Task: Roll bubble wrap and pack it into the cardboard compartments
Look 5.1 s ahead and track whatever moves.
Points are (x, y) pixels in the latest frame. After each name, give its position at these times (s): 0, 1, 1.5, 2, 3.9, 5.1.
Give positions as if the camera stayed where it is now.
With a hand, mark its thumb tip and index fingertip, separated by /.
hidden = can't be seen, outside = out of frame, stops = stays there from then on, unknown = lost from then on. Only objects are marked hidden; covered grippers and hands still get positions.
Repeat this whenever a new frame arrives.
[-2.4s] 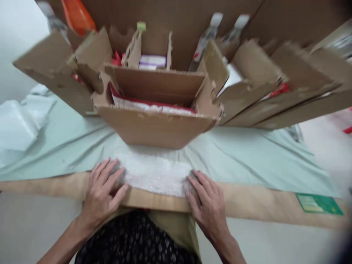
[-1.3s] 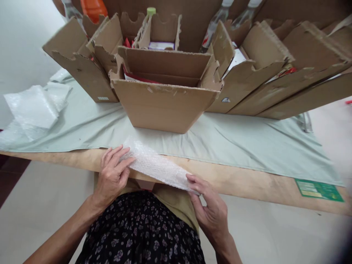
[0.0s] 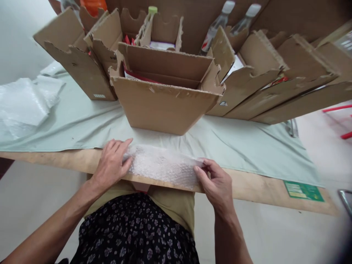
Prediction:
bubble wrap sheet: (163, 166) (154, 164) (154, 158) (157, 156) (234, 29) (160, 80)
left hand: (129, 154)/(131, 141) (137, 176)/(142, 158) (138, 167)/(142, 157) (145, 164)/(150, 159) (151, 85)/(148, 65) (128, 105)/(116, 79)
right hand: (196, 166)/(196, 162) (149, 167)/(145, 168) (155, 183)/(152, 177) (166, 174)/(163, 167) outside (245, 96)/(243, 88)

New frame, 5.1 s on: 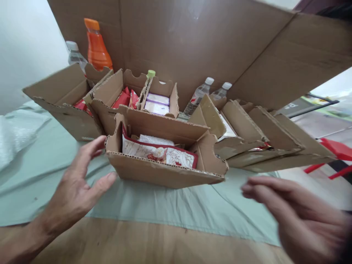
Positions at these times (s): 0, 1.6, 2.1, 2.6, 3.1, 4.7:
bubble wrap sheet: (156, 140) (159, 166) (164, 168) (176, 139) (179, 114) (179, 114)
cardboard box with red and white snack bag: (164, 153) (168, 171) (172, 168) (185, 142) (187, 124) (187, 124)
right hand: (244, 178)/(239, 166) (218, 173)/(225, 147) (220, 191)/(214, 150) (223, 179)/(212, 157) (220, 176)/(211, 161) unknown

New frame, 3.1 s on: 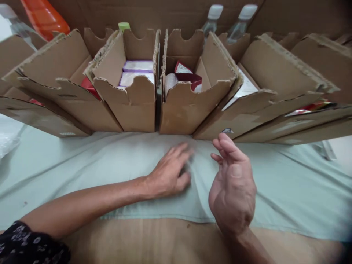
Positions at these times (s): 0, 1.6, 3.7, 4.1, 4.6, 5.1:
bubble wrap sheet: hidden outside (171, 173) (162, 185) (159, 186) (159, 186)
left hand: (187, 176)/(197, 152) outside unknown

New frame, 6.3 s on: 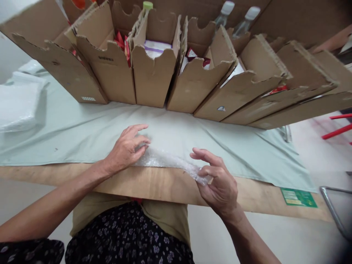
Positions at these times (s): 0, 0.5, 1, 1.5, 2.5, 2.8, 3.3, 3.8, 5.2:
bubble wrap sheet: (171, 161) (154, 149) (155, 148) (157, 151) (164, 153) (164, 153) (163, 153) (169, 153) (160, 153)
left hand: (143, 143)/(148, 142) (123, 147)/(132, 146) (140, 159)/(144, 152) (148, 154)/(148, 145) (157, 171)/(157, 145) (152, 168)/(154, 147) (144, 185)/(152, 163) (141, 145)/(142, 134) (149, 180)/(158, 170)
right hand: (195, 169)/(199, 177) (190, 172)/(181, 170) (172, 171)/(168, 165) (184, 158)/(177, 159) (170, 161)/(174, 141) (179, 166)/(179, 149) (195, 173)/(190, 172) (206, 151)/(204, 147) (176, 187)/(166, 182)

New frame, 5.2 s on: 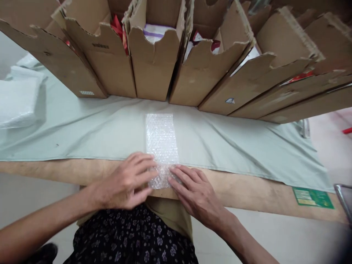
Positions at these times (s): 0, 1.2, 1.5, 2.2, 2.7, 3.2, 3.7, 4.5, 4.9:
bubble wrap sheet: (162, 150) (161, 149) (176, 166) (181, 170) (208, 182) (213, 204) (205, 188) (217, 169) (225, 176)
cardboard box with purple and white packs: (156, 48) (156, 48) (156, 48) (158, 47) (179, 65) (201, 108) (200, 115) (210, 104) (225, 99)
left hand: (150, 177)/(159, 168) (155, 178)/(160, 181) (148, 152)/(150, 147) (148, 58)/(157, 52) (194, 109)/(201, 122) (350, 149)/(333, 152) (160, 106)/(154, 83) (175, 124)/(172, 99) (194, 163)/(182, 103)
right hand: (178, 185)/(168, 180) (171, 190)/(169, 175) (223, 177)/(205, 173) (226, 183)/(207, 178) (260, 198)/(246, 191) (249, 203)/(236, 198) (240, 185)/(226, 182) (245, 139)/(235, 142) (270, 162)/(261, 160)

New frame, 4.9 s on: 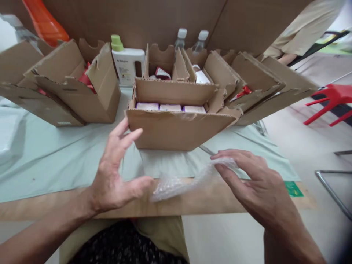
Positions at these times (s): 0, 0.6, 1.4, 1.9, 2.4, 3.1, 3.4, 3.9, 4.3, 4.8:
bubble wrap sheet: (193, 181) (194, 198) (177, 110) (184, 112) (176, 111) (125, 41) (113, 141) (90, 129) (99, 118) (123, 77)
cardboard box with purple and white packs: (176, 117) (175, 125) (175, 125) (175, 125) (179, 121) (135, 48) (113, 142) (88, 132) (96, 121) (122, 89)
left hand: (152, 175)/(136, 127) (140, 198)/(140, 204) (153, 98)/(143, 101) (162, 81)/(161, 89) (152, 144)/(144, 117) (100, 149)/(63, 97) (110, 193)/(80, 163) (126, 197)/(91, 172) (133, 190)/(104, 166) (144, 146)/(130, 119)
right hand: (217, 163)/(213, 162) (245, 185)/(242, 184) (197, 94)/(216, 99) (199, 99)/(212, 110) (214, 134)/(213, 123) unknown

